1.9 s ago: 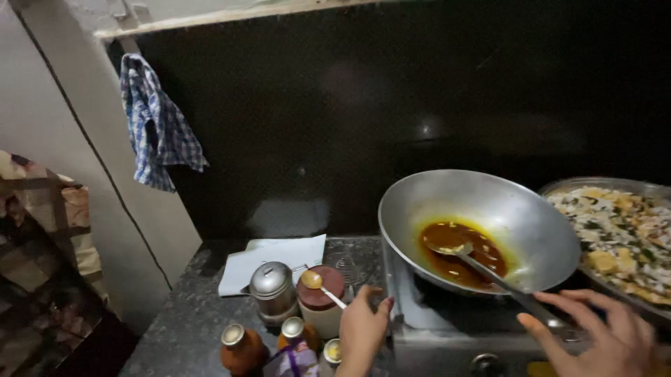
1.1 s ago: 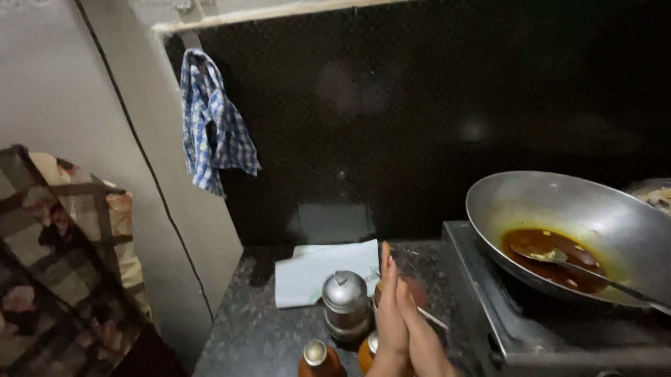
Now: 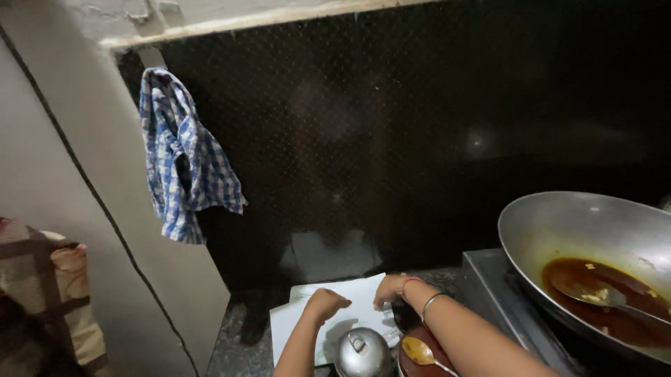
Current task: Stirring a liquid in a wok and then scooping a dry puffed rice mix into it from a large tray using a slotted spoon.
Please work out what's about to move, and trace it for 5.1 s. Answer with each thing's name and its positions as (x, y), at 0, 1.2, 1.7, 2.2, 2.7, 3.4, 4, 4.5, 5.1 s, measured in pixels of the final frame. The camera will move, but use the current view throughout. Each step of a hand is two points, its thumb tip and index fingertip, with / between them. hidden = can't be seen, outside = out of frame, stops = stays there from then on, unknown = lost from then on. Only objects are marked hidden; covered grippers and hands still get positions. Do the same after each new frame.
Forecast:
white food paper with green print: (341, 316) (404, 251) (424, 298) (406, 296) (435, 326) (447, 321) (410, 252) (447, 283) (431, 324)
left hand: (352, 302)/(344, 304) (379, 238)/(371, 216) (368, 298)/(348, 271) (386, 317)/(379, 310) (361, 331)/(361, 328) (327, 370)/(322, 351) (335, 354)/(330, 321) (291, 332)/(287, 301) (321, 315)/(330, 312)
right hand: (378, 308)/(385, 301) (435, 272)/(466, 226) (455, 279)/(457, 271) (418, 334)/(468, 266) (490, 291)/(473, 291) (577, 271)/(552, 270) (497, 296)/(483, 274) (494, 306)/(475, 288) (492, 280)/(482, 282)

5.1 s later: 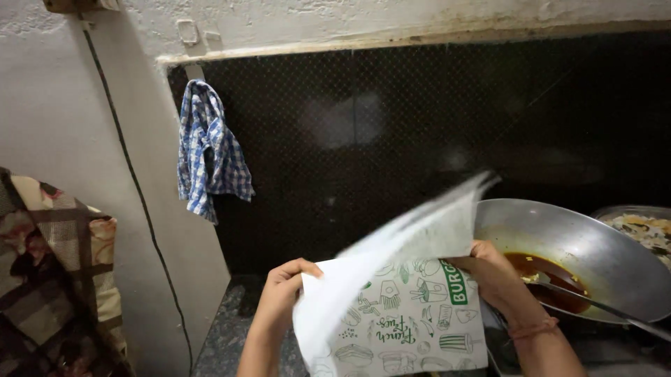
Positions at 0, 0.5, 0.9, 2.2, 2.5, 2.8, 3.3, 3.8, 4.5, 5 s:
white food paper with green print: (396, 283) (394, 321) (384, 325) (373, 306) (375, 300) (382, 291) (382, 298) (372, 298) (350, 288) (349, 287)
left hand: (312, 272)/(319, 270) (299, 280)/(306, 285) (335, 272)/(345, 271) (337, 287)/(337, 300) (353, 280)/(355, 289) (348, 283)/(348, 291) (339, 283)/(336, 290) (332, 284)/(305, 255) (282, 275)/(303, 290) (296, 279)/(307, 274)
right hand: (448, 255)/(442, 257) (461, 238)/(434, 243) (401, 295)/(398, 289) (424, 276)/(426, 260) (408, 290)/(414, 262) (425, 274)/(419, 269) (424, 279)/(430, 257) (430, 272)/(422, 267) (429, 311)/(409, 274) (449, 284)/(424, 283)

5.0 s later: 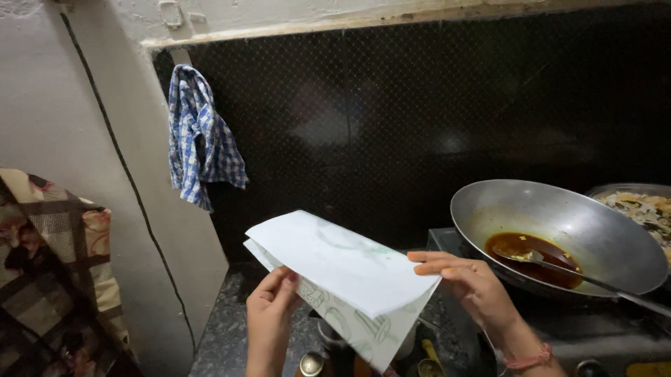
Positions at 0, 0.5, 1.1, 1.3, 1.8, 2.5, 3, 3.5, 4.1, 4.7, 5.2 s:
white food paper with green print: (344, 278) (350, 282) (376, 255) (401, 239) (385, 305) (364, 301) (375, 310) (385, 302) (383, 298) (386, 305) (387, 308)
left hand: (289, 272)/(300, 266) (318, 287)/(302, 255) (321, 301)/(312, 268) (304, 297)/(294, 284) (283, 245)/(308, 264) (295, 252)/(296, 268) (348, 245)/(343, 249) (367, 265)/(343, 251) (327, 277)/(327, 277) (330, 282)/(334, 288) (330, 289)/(332, 287)
right hand: (445, 272)/(421, 271) (424, 288)/(410, 267) (456, 249)/(451, 248) (467, 238)/(459, 243) (438, 253)/(450, 229) (425, 277)/(419, 269) (385, 296)/(381, 268) (400, 262)/(395, 260) (429, 253)/(422, 248) (432, 262)/(426, 261) (432, 266)/(428, 265)

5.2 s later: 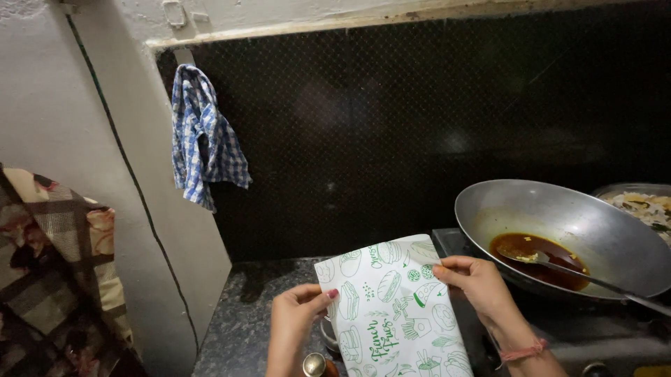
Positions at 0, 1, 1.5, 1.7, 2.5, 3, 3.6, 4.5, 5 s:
white food paper with green print: (390, 312) (365, 326) (382, 286) (395, 296) (377, 293) (336, 313) (302, 303) (329, 297) (336, 285)
canister with domed steel lid: (328, 335) (328, 335) (328, 335) (328, 335) (328, 335) (328, 335) (328, 335) (335, 296) (338, 282)
white jar with maroon lid: hidden hidden hidden hidden (405, 351) (403, 322) (393, 314) (354, 239) (355, 246)
small turmeric-stained spoon: hidden hidden hidden hidden hidden (400, 306) (397, 299) (356, 243) (362, 242)
left hand: (333, 292)/(335, 290) (324, 251)/(318, 258) (314, 251)/(256, 254) (351, 284)/(302, 269) (341, 288)/(324, 268) (302, 304)/(307, 300) (268, 307)/(274, 300) (296, 305)/(302, 298) (302, 297)/(310, 291)
right hand: (436, 269)/(431, 268) (449, 320)/(443, 323) (423, 265)/(417, 262) (425, 265)/(433, 249) (424, 257)/(419, 254) (400, 333)/(403, 269) (397, 333)/(392, 269) (347, 259)/(362, 227) (378, 309)/(390, 300)

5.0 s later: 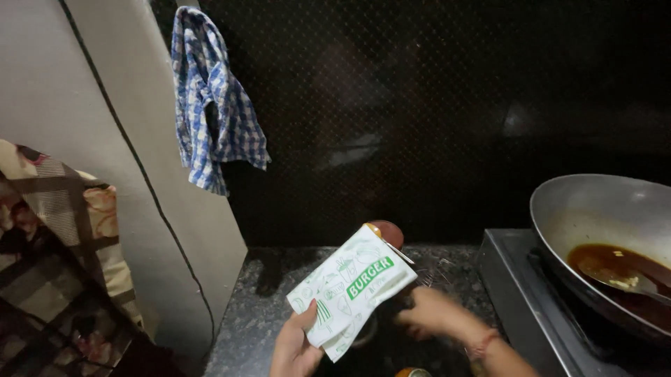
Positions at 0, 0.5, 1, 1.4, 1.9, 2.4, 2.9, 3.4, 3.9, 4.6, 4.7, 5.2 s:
white food paper with green print: (351, 288) (337, 250) (323, 235) (299, 260) (304, 268) (318, 280) (314, 281) (308, 284) (312, 285) (299, 290) (297, 290) (319, 290)
canister with domed steel lid: (364, 331) (346, 284) (323, 287) stops
small turmeric-stained spoon: (390, 244) (390, 244) (390, 244) (390, 244) (390, 244) (390, 244) (390, 244) (390, 244) (390, 244) (390, 244) (390, 244) (365, 251)
steel-capped bottle of red spice: outside outside outside (339, 327) (322, 359) stops
steel-capped bottle of yellow spice: (413, 373) (413, 373) (413, 376) outside outside outside (384, 309) (363, 278) (368, 282) (368, 282) (368, 282) hidden
purple and white packet: hidden hidden hidden hidden hidden hidden (381, 362) (363, 324) (355, 348) stops
steel-capped bottle of pale spice: hidden hidden hidden hidden hidden hidden hidden hidden outside (410, 311) (407, 305) (404, 310)
left hand: (313, 303)/(322, 294) (312, 264)/(317, 256) (298, 249)/(301, 238) (272, 282)/(276, 270) (274, 292)/(279, 280) (284, 306)/(289, 294) (281, 307)/(287, 295) (274, 309)/(281, 299) (280, 310)/(284, 298) (268, 316)/(277, 303) (268, 317)/(276, 304) (287, 313)/(303, 299)
right hand: (401, 318)/(413, 305) (357, 287)/(355, 284) outside/(336, 376) (342, 327)/(340, 299) outside/(405, 341) outside (393, 327)/(380, 311) (376, 295)/(357, 281) outside (405, 302)/(411, 279) (402, 297)/(407, 274) (374, 311)/(371, 280)

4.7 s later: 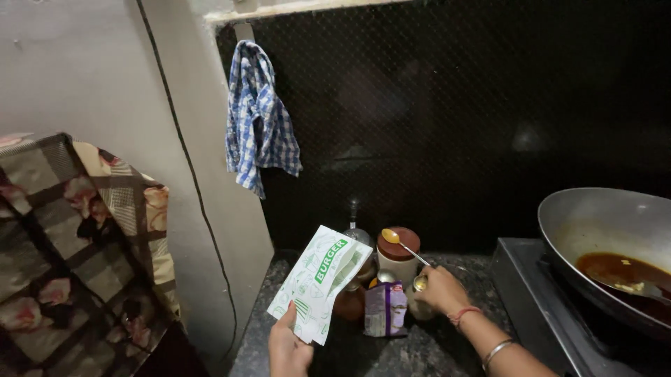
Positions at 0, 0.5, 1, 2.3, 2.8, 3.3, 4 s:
white food paper with green print: (320, 281) (340, 283) (348, 270) (407, 308) (371, 268) (361, 244) (352, 237)
small turmeric-stained spoon: (404, 246) (386, 245) (382, 234) (376, 266) (376, 266) (376, 266) hidden
left hand: (292, 302)/(300, 292) (310, 300)/(324, 290) (322, 288)/(330, 279) (368, 308)/(370, 299) (339, 254)/(329, 253) (329, 261)/(315, 259) (399, 266)/(390, 255)
right hand: (417, 296)/(423, 276) (390, 305)/(389, 277) (391, 290)/(388, 277) (452, 295)/(451, 287) (415, 266)/(419, 241) (390, 257)/(402, 241) (566, 267)/(576, 242)

